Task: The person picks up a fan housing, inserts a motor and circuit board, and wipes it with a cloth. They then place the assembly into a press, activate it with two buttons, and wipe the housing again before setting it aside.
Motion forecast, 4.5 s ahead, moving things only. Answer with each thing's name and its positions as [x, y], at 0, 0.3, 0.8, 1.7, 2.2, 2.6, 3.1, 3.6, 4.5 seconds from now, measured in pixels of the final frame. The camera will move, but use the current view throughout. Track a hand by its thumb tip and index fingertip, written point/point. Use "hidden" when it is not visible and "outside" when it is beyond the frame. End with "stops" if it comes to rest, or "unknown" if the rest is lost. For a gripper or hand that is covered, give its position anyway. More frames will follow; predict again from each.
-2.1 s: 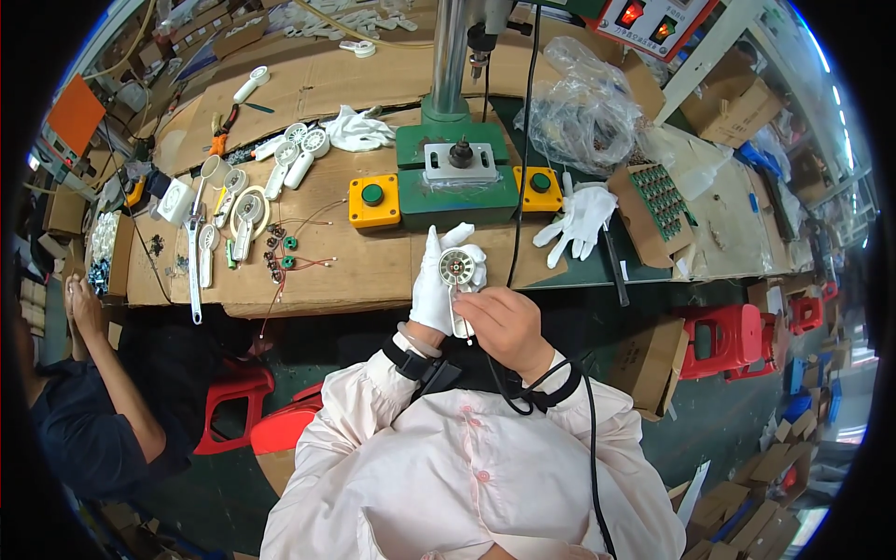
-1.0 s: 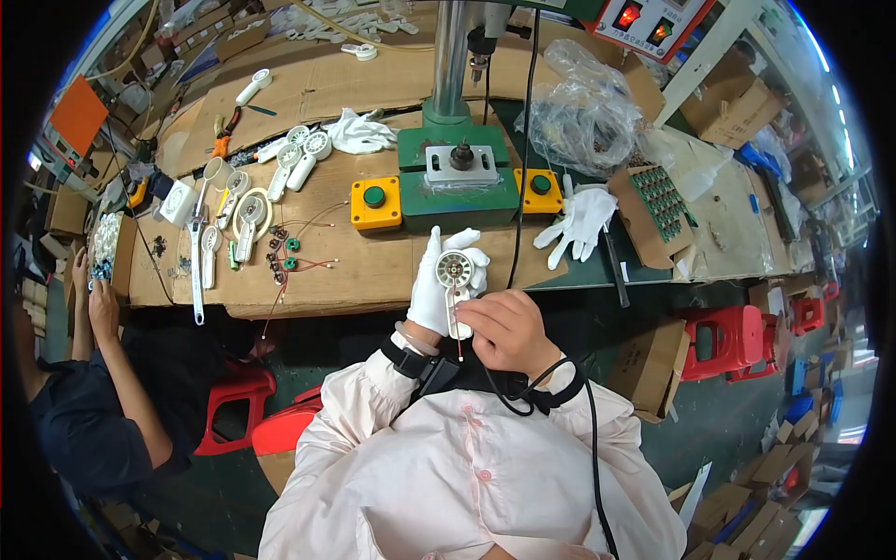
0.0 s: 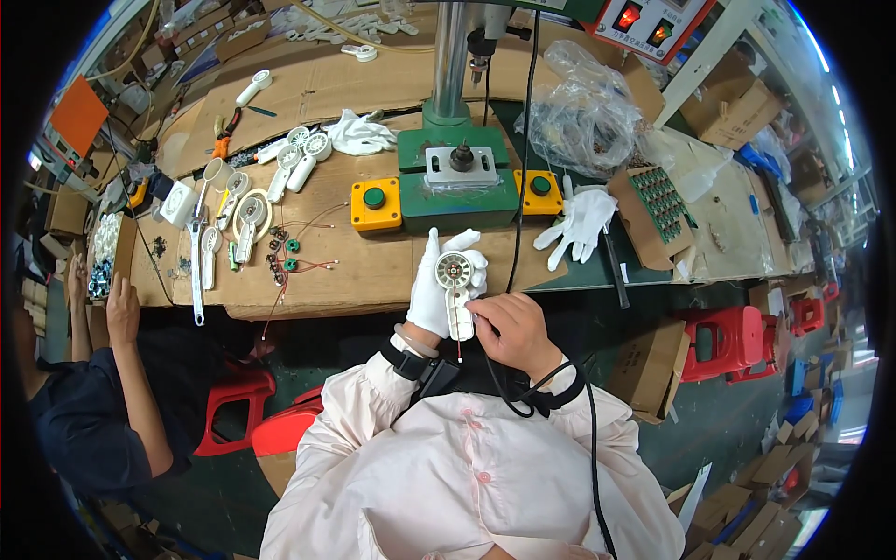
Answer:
white plastic fan housing: [456, 291] [458, 291] [460, 288] [481, 272] [484, 273] [483, 274] [482, 276] [462, 274] [526, 265]
left hand: [431, 233]/[475, 234] [431, 234]/[476, 234] [433, 232]/[476, 234] [445, 220]/[491, 224] [452, 231]/[486, 237] [452, 229]/[486, 238] [451, 232]/[486, 244] [431, 231]/[467, 246] [455, 243]/[471, 254]
right hand: [479, 315]/[474, 306] [479, 315]/[474, 305] [478, 317]/[477, 305] [482, 297]/[482, 293] [485, 294]/[487, 290] [484, 296]/[484, 293] [482, 299]/[483, 295] [474, 295]/[476, 292] [512, 296]/[528, 265]

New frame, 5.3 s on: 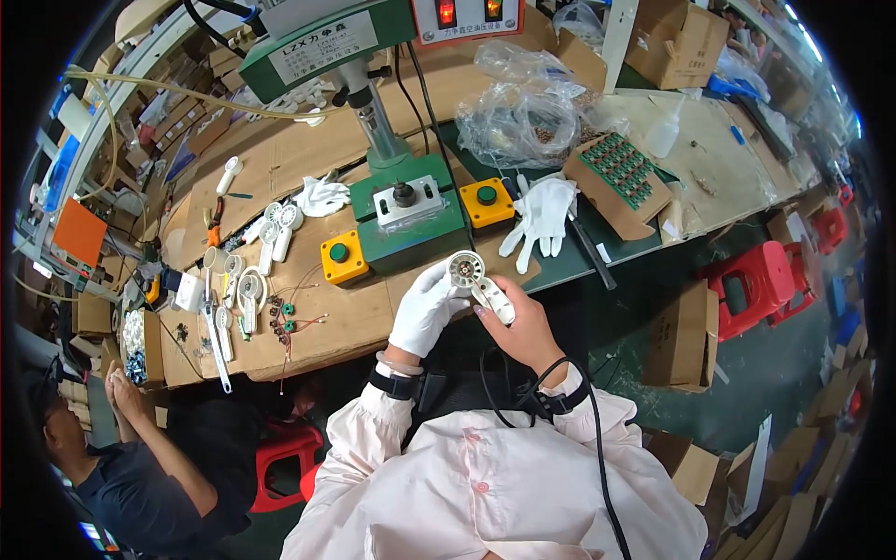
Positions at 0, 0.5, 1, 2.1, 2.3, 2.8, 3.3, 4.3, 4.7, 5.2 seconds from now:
white plastic fan housing: [477, 284] [477, 286] hidden [482, 276] [462, 273] [446, 285] [455, 283] [442, 285] [452, 283] [453, 286]

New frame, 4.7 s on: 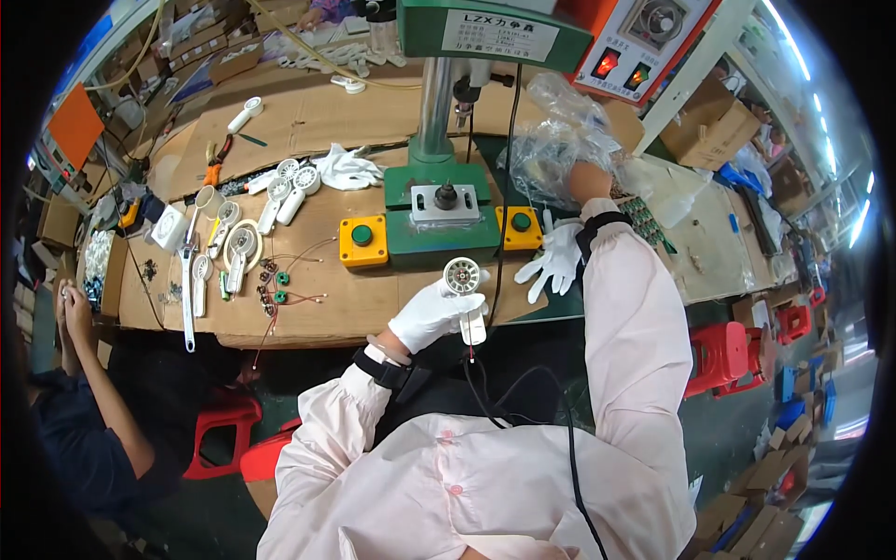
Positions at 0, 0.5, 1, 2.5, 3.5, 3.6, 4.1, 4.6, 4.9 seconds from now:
left hand: [478, 297]/[486, 278] [482, 302]/[487, 282] [483, 304]/[486, 283] [481, 297]/[485, 280] [478, 299]/[483, 289] [475, 298]/[482, 290] [458, 292]/[479, 287] stops
right hand: [574, 175]/[575, 179] [579, 169]/[582, 171] [553, 219]/[549, 218] [518, 287]/[516, 279] [500, 287]/[493, 248] [491, 298]/[479, 251] [473, 302]/[457, 248] [475, 293]/[463, 241] [474, 289]/[464, 237]

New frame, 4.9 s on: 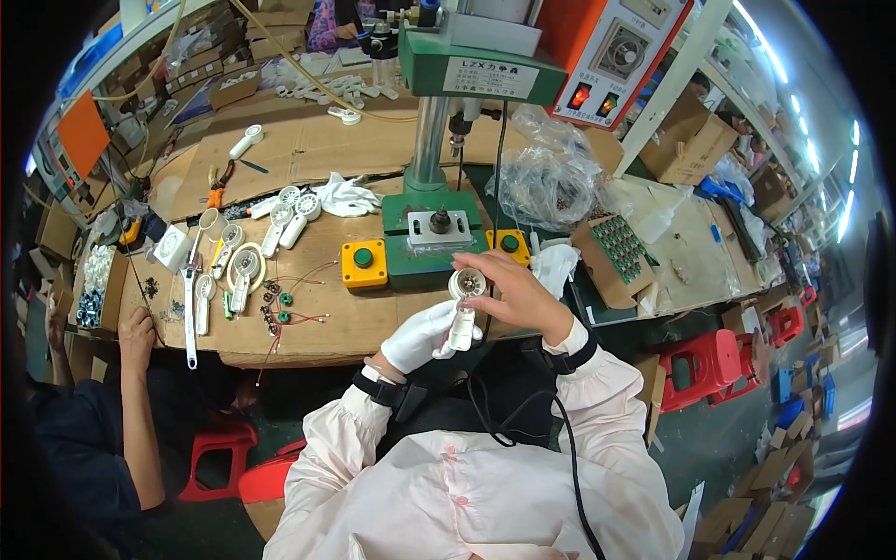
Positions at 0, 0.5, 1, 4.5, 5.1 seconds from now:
white plastic fan housing: [465, 304] [448, 299] [323, 178] [280, 129] [280, 130]
left hand: [453, 314]/[474, 308] [435, 307]/[460, 299] [317, 194]/[349, 172] [302, 135]/[276, 134] [302, 137]/[276, 136]
right hand: [469, 306]/[458, 258] [465, 299]/[458, 252] [536, 306]/[533, 291] unknown

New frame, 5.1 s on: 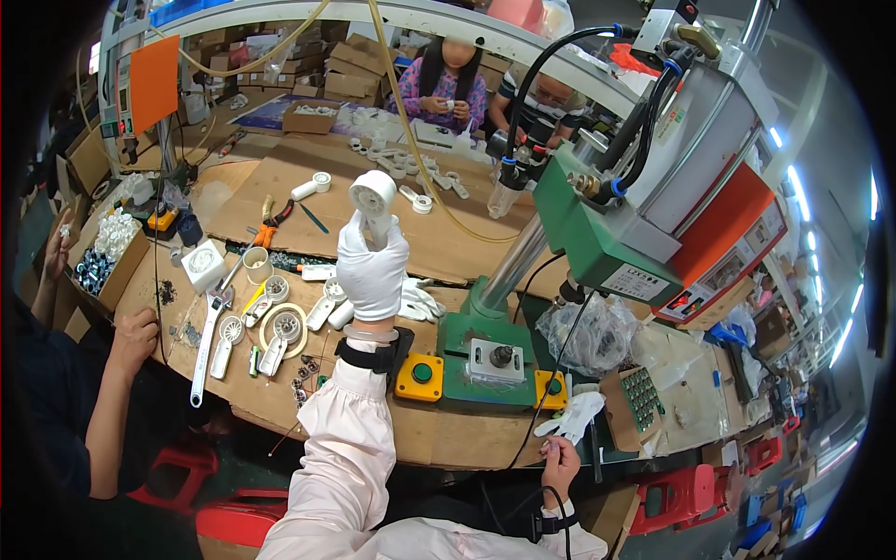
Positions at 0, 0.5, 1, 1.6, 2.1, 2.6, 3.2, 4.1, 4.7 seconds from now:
white plastic fan housing: [374, 206] [373, 205] [374, 205] [374, 206] [374, 207] [374, 206] [371, 203] [572, 403] [645, 268]

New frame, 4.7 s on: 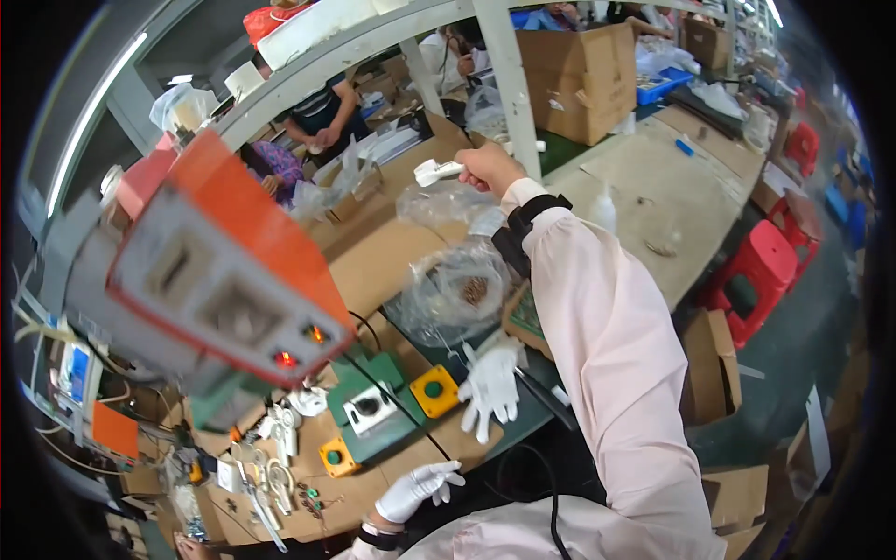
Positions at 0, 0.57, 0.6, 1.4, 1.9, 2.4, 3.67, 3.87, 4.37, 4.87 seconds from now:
white plastic fan housing: [440, 172] [363, 153] [362, 152] [336, 158] hidden hidden hidden hidden hidden hidden
left hand: [441, 476]/[454, 465] [370, 532]/[391, 526] [362, 535]/[383, 528] outside outside outside outside outside outside outside
right hand: [457, 158]/[460, 174] [374, 141]/[373, 158] [372, 141]/[371, 158] [348, 147]/[342, 164] [364, 170]/[362, 180] [365, 175]/[362, 183] [366, 178]/[364, 184] [364, 179]/[362, 185] [357, 164]/[359, 168] [356, 166]/[355, 172]

